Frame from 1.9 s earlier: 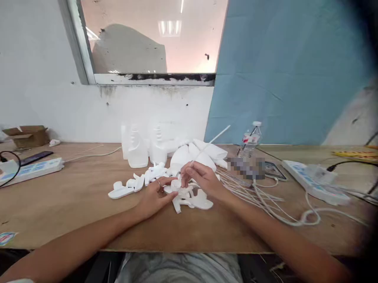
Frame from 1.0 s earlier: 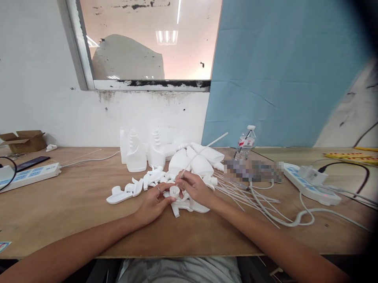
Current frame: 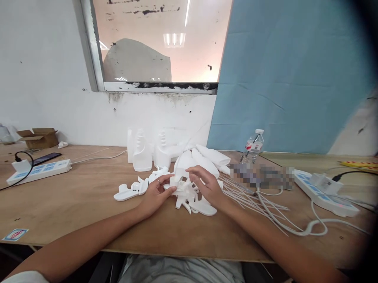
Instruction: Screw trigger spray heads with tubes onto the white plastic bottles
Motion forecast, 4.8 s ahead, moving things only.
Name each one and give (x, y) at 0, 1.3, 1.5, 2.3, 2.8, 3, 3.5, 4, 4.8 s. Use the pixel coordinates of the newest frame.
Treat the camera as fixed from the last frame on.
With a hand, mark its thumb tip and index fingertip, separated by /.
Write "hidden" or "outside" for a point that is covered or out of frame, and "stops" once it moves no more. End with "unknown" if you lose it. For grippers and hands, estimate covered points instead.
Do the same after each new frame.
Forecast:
white trigger spray head: (180, 186) (268, 87) (266, 88) (248, 81) (173, 134) (167, 142) (174, 147) (177, 150) (178, 151)
thin white dip tube: (190, 149) (215, 109) (214, 110) (200, 121) hidden hidden hidden hidden hidden
white plastic bottle: (142, 155) (143, 151) (145, 153) (162, 171) (172, 188) (176, 192) stops
left hand: (176, 187)/(175, 175) (154, 139)/(149, 135) (160, 145)/(155, 141) (180, 154)/(169, 151) (181, 163)/(176, 155) (183, 170)/(175, 156) (156, 141)/(161, 131) (175, 142)/(179, 141) (178, 145)/(176, 147)
right hand: (192, 175)/(186, 171) (241, 98)/(260, 88) (240, 100)/(259, 90) (221, 103)/(230, 86) (170, 148)/(173, 137) (166, 158)/(168, 139) (173, 156)/(170, 155) (183, 159)/(171, 161) (176, 163)/(172, 157)

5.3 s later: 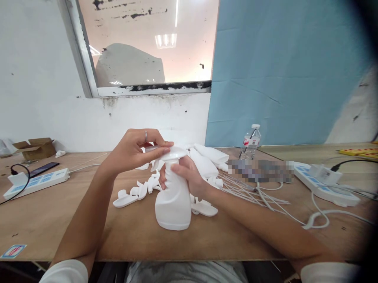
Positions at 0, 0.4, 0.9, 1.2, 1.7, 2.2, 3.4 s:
left hand: (171, 151)/(167, 153) (171, 151)/(168, 154) (170, 152)/(167, 156) (169, 154)/(165, 156) (170, 153)/(165, 156) (169, 152)/(167, 153) (166, 151)/(174, 149)
right hand: (172, 165)/(166, 160) (170, 168)/(166, 161) (170, 169)/(166, 161) (172, 167)/(167, 168) (175, 165)/(167, 161) (171, 166)/(168, 166) (165, 180)/(157, 172)

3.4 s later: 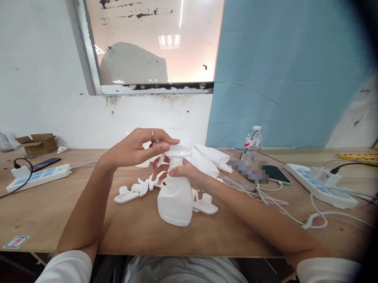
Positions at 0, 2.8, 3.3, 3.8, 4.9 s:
white trigger spray head: (175, 153) (64, 134) stops
white plastic bottle: (175, 198) (77, 161) stops
left hand: (171, 146)/(178, 145) (122, 163)/(112, 171) (125, 167)/(115, 175) (144, 177)/(137, 181) (142, 181)/(134, 180)
right hand: (167, 175)/(160, 167) (282, 169)/(287, 173) (282, 169)/(286, 171) (267, 146)/(260, 151) (210, 192)/(206, 194)

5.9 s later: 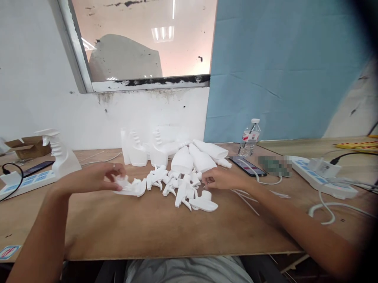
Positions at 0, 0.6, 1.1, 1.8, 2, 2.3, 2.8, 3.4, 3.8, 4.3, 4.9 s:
white trigger spray head: (126, 186) (182, 213) (183, 214) (182, 215) (182, 215) (180, 215) (178, 214) (181, 213) stops
left hand: (122, 187)/(124, 178) (182, 219)/(176, 205) (180, 221)/(179, 214) (180, 220)/(178, 215) (180, 220)/(178, 216) (179, 219)/(176, 214) (178, 218)/(174, 213) (177, 218)/(179, 209) (177, 218)/(179, 210) (178, 218)/(179, 210) (178, 221)/(176, 205)
right hand: (207, 186)/(209, 187) (188, 205)/(180, 206) (184, 219)/(184, 213) (185, 215)/(181, 215) (184, 215)/(181, 218) (184, 215)/(180, 213) (183, 217)/(177, 214) (195, 185)/(190, 184) (219, 168)/(223, 173) (227, 187)/(228, 188) (229, 142)/(231, 132)

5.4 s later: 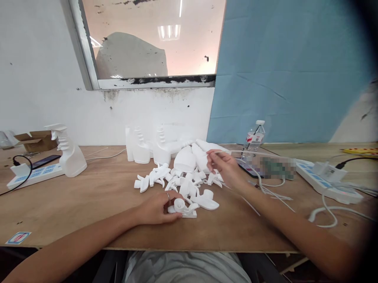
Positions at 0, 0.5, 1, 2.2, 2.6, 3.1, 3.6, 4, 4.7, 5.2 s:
thin white dip tube: (233, 153) (211, 165) (210, 166) (205, 164) (210, 166) (205, 164) (174, 158) (165, 177) (171, 181) (167, 163)
left hand: (180, 216)/(185, 203) (180, 216)/(186, 202) (180, 217)/(185, 202) (181, 217)/(185, 203) (180, 216)/(185, 204) (180, 216)/(185, 202) (183, 216)/(183, 207) (182, 215)/(177, 210) (183, 213)/(180, 204) (161, 137)/(160, 128)
right hand: (211, 154)/(208, 155) (187, 189)/(183, 193) (188, 190)/(184, 196) (184, 194)/(182, 198) (185, 196)/(183, 200) (183, 196)/(183, 201) (179, 196)/(184, 204) (178, 199)/(184, 207) (191, 203)/(178, 204) (190, 208)/(177, 209)

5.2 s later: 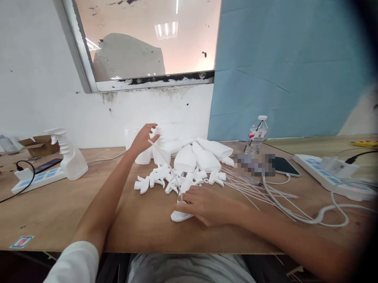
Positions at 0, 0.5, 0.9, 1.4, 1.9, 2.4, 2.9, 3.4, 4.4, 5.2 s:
white trigger spray head: (183, 212) (212, 106) (312, 41) (331, 37) (292, 27) (216, 90) (199, 125) (201, 133) (208, 150) (185, 156)
thin white dip tube: (166, 164) (188, 132) (222, 104) (228, 98) (210, 103) (189, 120) hidden hidden hidden hidden
white plastic bottle: (161, 151) (159, 148) (148, 148) (150, 150) (154, 158) (156, 165) (164, 176) (165, 184) (177, 206) (174, 205)
left hand: (160, 137)/(158, 128) (159, 130)/(157, 127) (164, 130)/(165, 128) (170, 137)/(173, 134) (177, 142)/(179, 139) (188, 146)/(184, 145) (186, 152)/(198, 151) (183, 163)/(196, 164) (182, 192)/(194, 175) (203, 174)/(198, 151)
right hand: (190, 209)/(176, 211) (205, 116)/(190, 123) (304, 75)/(270, 103) (354, 59)/(298, 76) (271, 59)/(225, 86) (198, 101)/(192, 110) (190, 151)/(174, 129) (199, 154)/(178, 114) (202, 171)/(183, 145) (182, 165)/(166, 147)

